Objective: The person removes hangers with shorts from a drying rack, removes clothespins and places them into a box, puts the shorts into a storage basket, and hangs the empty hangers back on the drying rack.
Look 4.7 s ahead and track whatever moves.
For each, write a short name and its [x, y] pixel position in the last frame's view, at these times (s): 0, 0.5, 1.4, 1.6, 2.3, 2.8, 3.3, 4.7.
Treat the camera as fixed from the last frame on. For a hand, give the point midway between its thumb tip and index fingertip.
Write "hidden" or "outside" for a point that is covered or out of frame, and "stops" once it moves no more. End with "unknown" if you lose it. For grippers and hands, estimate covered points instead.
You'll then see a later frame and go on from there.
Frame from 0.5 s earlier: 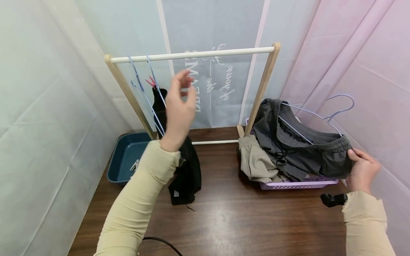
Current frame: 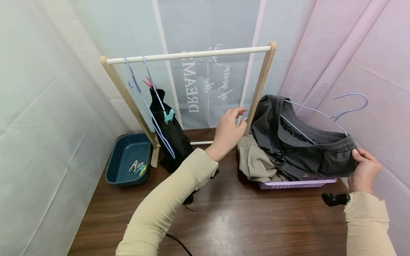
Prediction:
dark gray shorts: [301, 144] [306, 142] [301, 153] [298, 152] [299, 149] [304, 149] [307, 152] [299, 154]
light blue wire hanger: [324, 128] [341, 130] [312, 136] [311, 135] [323, 136] [340, 126] hidden [313, 133]
left hand: [249, 114] [256, 118] [268, 120] [265, 120] [262, 113] [266, 114] [289, 129] [284, 105]
right hand: [360, 148] [371, 149] [355, 146] [346, 143] [354, 147] [361, 145] unknown

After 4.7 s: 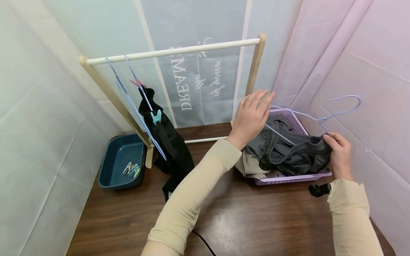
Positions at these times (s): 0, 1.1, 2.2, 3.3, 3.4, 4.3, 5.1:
dark gray shorts: [291, 151] [280, 149] [270, 148] stops
light blue wire hanger: [306, 128] [254, 115] [252, 125] [252, 127] [252, 126] [253, 104] [243, 86]
left hand: [275, 100] [225, 103] [221, 109] [218, 107] [218, 107] [229, 109] [214, 86]
right hand: [330, 135] [318, 134] [300, 143] [292, 150] [292, 150] [293, 135] [272, 118]

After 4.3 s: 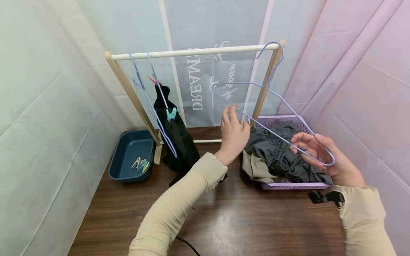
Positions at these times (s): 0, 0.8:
light blue wire hanger: [269, 107] [260, 89]
left hand: [244, 111] [235, 86]
right hand: [308, 140] [288, 121]

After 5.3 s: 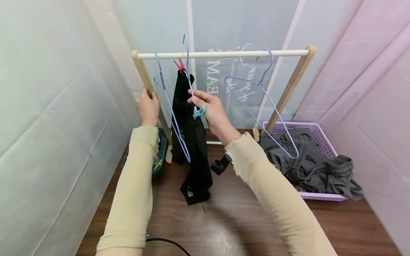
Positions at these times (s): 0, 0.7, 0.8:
black shorts: [193, 139] [200, 142] [204, 144]
light blue wire hanger: [192, 87] [199, 98] [202, 102]
red clothespin: [180, 65] [181, 75] [179, 80]
large turquoise clothespin: [199, 112] [217, 127] [224, 132]
right hand: [193, 93] [207, 108] [212, 112]

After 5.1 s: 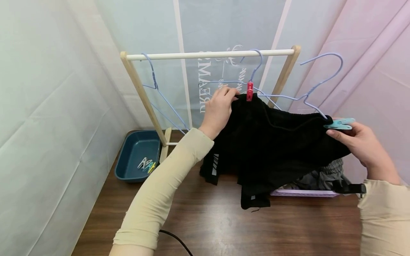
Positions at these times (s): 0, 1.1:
black shorts: [272, 145] [284, 142]
light blue wire hanger: [299, 105] [320, 95]
red clothespin: [250, 91] [268, 87]
large turquoise clothespin: [340, 124] [372, 106]
right hand: [334, 128] [364, 112]

